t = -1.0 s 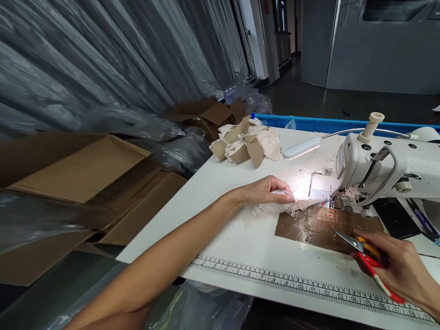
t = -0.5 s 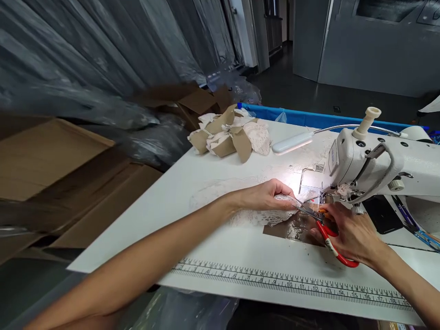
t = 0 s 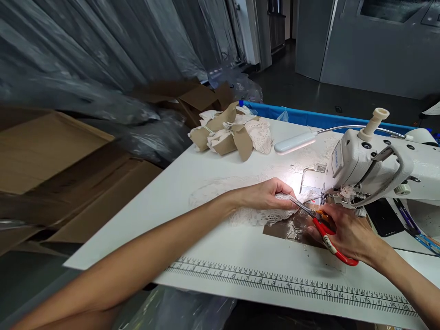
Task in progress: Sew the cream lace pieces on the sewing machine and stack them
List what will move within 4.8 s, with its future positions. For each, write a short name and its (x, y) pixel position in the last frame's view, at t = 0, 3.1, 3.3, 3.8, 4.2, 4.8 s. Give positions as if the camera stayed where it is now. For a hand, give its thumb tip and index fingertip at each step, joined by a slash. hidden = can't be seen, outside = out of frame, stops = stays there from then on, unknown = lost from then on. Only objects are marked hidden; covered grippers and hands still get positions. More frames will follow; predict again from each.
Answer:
red and yellow handled scissors: (323, 226) (417, 267) stops
cream lace piece: (293, 197) (304, 185) (304, 185) (306, 181) stops
left hand: (300, 209)/(290, 213) (296, 239)/(314, 214) (296, 238)/(314, 214) (299, 241)/(309, 217) stops

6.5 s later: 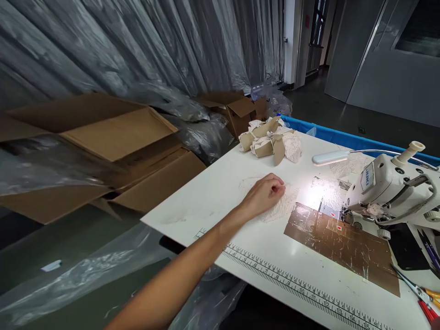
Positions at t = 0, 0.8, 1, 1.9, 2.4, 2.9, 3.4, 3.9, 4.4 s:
cream lace piece: (278, 204) (317, 246) (318, 246) (335, 235) (341, 239) (324, 228) (319, 230) (316, 230) (313, 229)
left hand: (284, 187)/(278, 195) (323, 216)/(322, 219) (313, 224)/(307, 221) (328, 198)/(333, 204) (329, 253)/(331, 239) (327, 235)/(326, 209) (322, 227)/(321, 208) (321, 225)/(318, 204) (322, 225)/(316, 206)

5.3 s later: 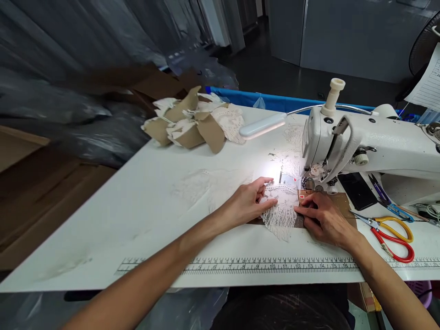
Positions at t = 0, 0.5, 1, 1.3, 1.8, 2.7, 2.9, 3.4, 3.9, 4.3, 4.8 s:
cream lace piece: (280, 207) (285, 212) (287, 212) (291, 204) (292, 200) (294, 198) (295, 198) (296, 197) (296, 194) (296, 191) (289, 190)
left hand: (276, 199)/(275, 183) (286, 197)/(289, 194) (291, 208)/(294, 198) (296, 203)/(296, 192) (295, 202)/(296, 192) (296, 207)/(297, 192) (297, 206)/(299, 200) (296, 205)/(298, 192) (298, 197)/(296, 189) (299, 198)/(299, 185) (289, 173)/(289, 172)
right hand: (306, 216)/(291, 212) (306, 216)/(292, 210) (303, 217)/(293, 211) (307, 211)/(297, 205) (307, 210)/(296, 203) (308, 208)/(298, 202) (308, 208)/(299, 203) (308, 205)/(298, 196) (306, 202)/(300, 190) (316, 199)/(312, 191) (317, 199)/(312, 195)

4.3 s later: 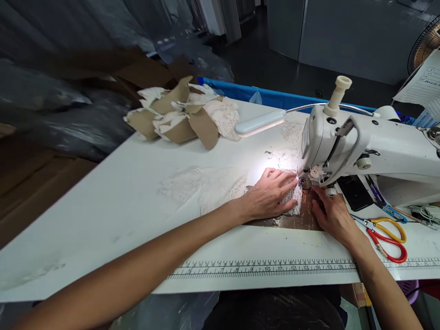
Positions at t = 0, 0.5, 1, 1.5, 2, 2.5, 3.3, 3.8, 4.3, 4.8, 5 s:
cream lace piece: (293, 192) (285, 191) (291, 189) (291, 190) (291, 189) (290, 183) (290, 183) (291, 188) (290, 188) (288, 184) (289, 181)
left hand: (296, 199)/(296, 186) (286, 173)/(285, 173) (292, 199)/(287, 206) (293, 197)/(287, 205) (295, 197)/(288, 200) (291, 196)/(299, 193) (296, 205)/(296, 208) (293, 207)/(292, 210) (294, 207)/(292, 212) (291, 213)/(288, 215) (290, 218)/(291, 215)
right hand: (313, 201)/(309, 193) (314, 201)/(309, 196) (300, 216)/(299, 202) (295, 215)/(298, 207) (302, 206)/(300, 205) (304, 213)/(290, 205) (304, 218)/(292, 214) (312, 200)/(304, 193) (308, 205)/(296, 196) (307, 207)/(295, 199) (307, 208)/(295, 201)

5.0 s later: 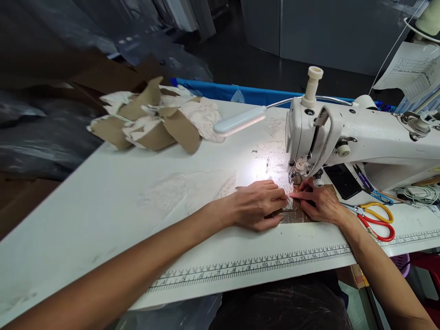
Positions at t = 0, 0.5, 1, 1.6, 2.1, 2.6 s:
cream lace piece: (279, 176) (277, 172) (273, 167) (272, 163) (270, 161) (270, 159)
left hand: (283, 212)/(283, 209) (281, 209)/(283, 204) (279, 205)/(287, 195) (280, 202)/(283, 191) (283, 201)/(283, 186) (284, 196)/(285, 183)
right hand: (300, 201)/(287, 195) (298, 198)/(286, 189) (297, 199)/(286, 187) (297, 198)/(286, 186) (306, 182)/(302, 190) (306, 185)/(302, 192)

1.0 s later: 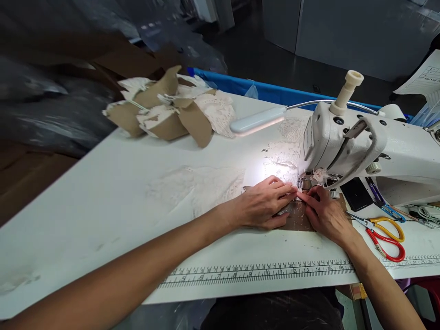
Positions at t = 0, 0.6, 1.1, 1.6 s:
cream lace piece: (283, 171) (283, 165) (281, 164) (281, 162)
left hand: (286, 211)/(296, 201) (288, 208)/(292, 196) (291, 207)/(292, 191) (292, 203)/(294, 188)
right hand: (304, 206)/(294, 192) (304, 205)/(294, 190) (317, 191)/(311, 198) (316, 193)/(311, 200)

